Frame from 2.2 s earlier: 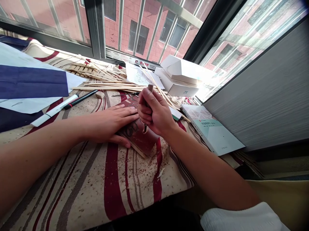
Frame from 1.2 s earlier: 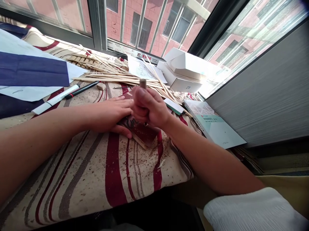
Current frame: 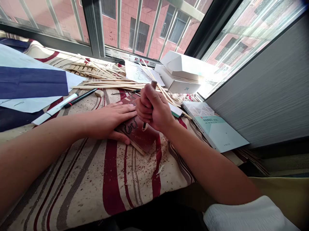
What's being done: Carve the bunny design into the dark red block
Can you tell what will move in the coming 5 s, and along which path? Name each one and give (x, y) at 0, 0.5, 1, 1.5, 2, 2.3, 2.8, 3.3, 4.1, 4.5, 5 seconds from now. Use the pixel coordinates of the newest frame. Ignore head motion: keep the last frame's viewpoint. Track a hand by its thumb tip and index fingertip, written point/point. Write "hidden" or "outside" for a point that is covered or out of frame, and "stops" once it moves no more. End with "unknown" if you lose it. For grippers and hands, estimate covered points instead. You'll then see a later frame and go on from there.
wooden-handled carving knife: (149, 106) (143, 105) (141, 106) (146, 103) (151, 106) (150, 106) (150, 107) (145, 108) (150, 105) (148, 106) (153, 103)
right hand: (135, 77)/(148, 102) (126, 78)/(143, 99) (125, 78)/(139, 100) (135, 73)/(140, 90) (138, 76)/(150, 96) (138, 76)/(149, 95) (141, 80)/(148, 96) (138, 76)/(145, 99) (139, 74)/(150, 97) (136, 79)/(143, 93) (141, 79)/(152, 92)

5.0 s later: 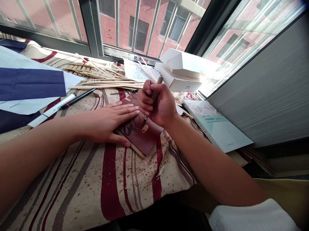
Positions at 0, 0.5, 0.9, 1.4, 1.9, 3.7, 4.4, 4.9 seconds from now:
wooden-handled carving knife: (152, 103) (150, 104) (149, 105) (146, 106) (145, 108) hidden hidden (164, 104)
left hand: (132, 146)/(139, 114) (131, 147)/(139, 114) (131, 146)/(139, 115) (132, 145)/(140, 115) (131, 145)/(140, 116) (167, 109)/(162, 111) (178, 94)/(170, 73) (130, 140)/(139, 112)
right hand: (140, 78)/(151, 91) (133, 70)/(142, 90) (137, 71)/(148, 95) (130, 76)/(145, 95) (133, 76)/(144, 98) unknown

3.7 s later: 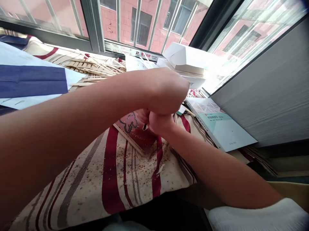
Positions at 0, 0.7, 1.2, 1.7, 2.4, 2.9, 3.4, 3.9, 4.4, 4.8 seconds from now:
wooden-handled carving knife: hidden hidden (164, 101) (171, 136) (171, 143) (166, 149) (159, 148) (166, 150) (166, 147) (160, 152)
left hand: (168, 106)/(164, 108) (178, 91)/(171, 68) (131, 137)/(140, 109) (133, 137)/(140, 108) (139, 138)/(142, 111) (138, 139)/(140, 108) stops

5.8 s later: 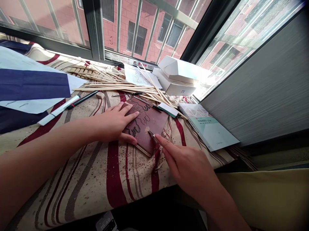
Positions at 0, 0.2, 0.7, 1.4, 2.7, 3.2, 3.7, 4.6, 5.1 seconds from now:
wooden-handled carving knife: (164, 148) (164, 147) (158, 150) (160, 148) (164, 143) (164, 141) (160, 147) (163, 138) (162, 138)
right hand: (165, 150)/(152, 134) (168, 152)/(152, 136) (161, 158)/(145, 140) (160, 151)/(151, 139) (170, 148)/(154, 132) (168, 144)/(152, 133) (173, 157)/(148, 136) (172, 141)/(148, 131) (168, 145)/(149, 128)

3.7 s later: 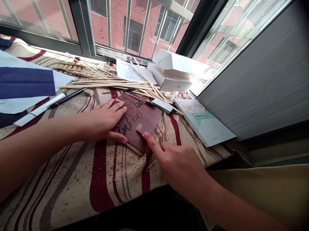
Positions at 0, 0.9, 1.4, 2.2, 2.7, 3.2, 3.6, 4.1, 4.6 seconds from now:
wooden-handled carving knife: (154, 145) (156, 135) (155, 136) (160, 93) (142, 92) (140, 104) stops
right hand: (166, 155)/(141, 134) (166, 139)/(141, 129) (162, 142)/(142, 126) (157, 92)/(165, 93) (138, 66)/(150, 77) (118, 73)/(121, 73) (111, 68)/(135, 96) (119, 61)/(138, 93) (121, 73)/(137, 92)

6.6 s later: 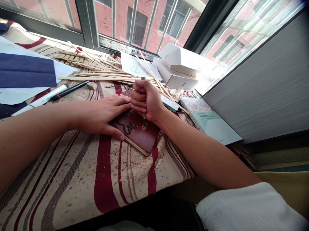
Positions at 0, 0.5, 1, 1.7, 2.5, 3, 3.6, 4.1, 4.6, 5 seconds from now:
wooden-handled carving knife: (144, 102) (144, 103) (146, 105) (145, 102) (144, 104) (144, 104) (146, 103) (148, 106) (152, 107) (152, 107)
left hand: (126, 140)/(135, 109) (126, 139)/(136, 110) (125, 139)/(133, 107) (125, 139)/(134, 108) (127, 139)/(133, 107) (125, 139)/(134, 107) (124, 138)/(132, 106) stops
right hand: (131, 63)/(143, 89) (131, 68)/(144, 91) (138, 73)/(147, 93) (128, 70)/(141, 87) (131, 70)/(141, 92) (131, 69)/(143, 93) (135, 63)/(147, 89) (139, 69)/(148, 89) (150, 82)/(156, 93) (151, 84)/(155, 94)

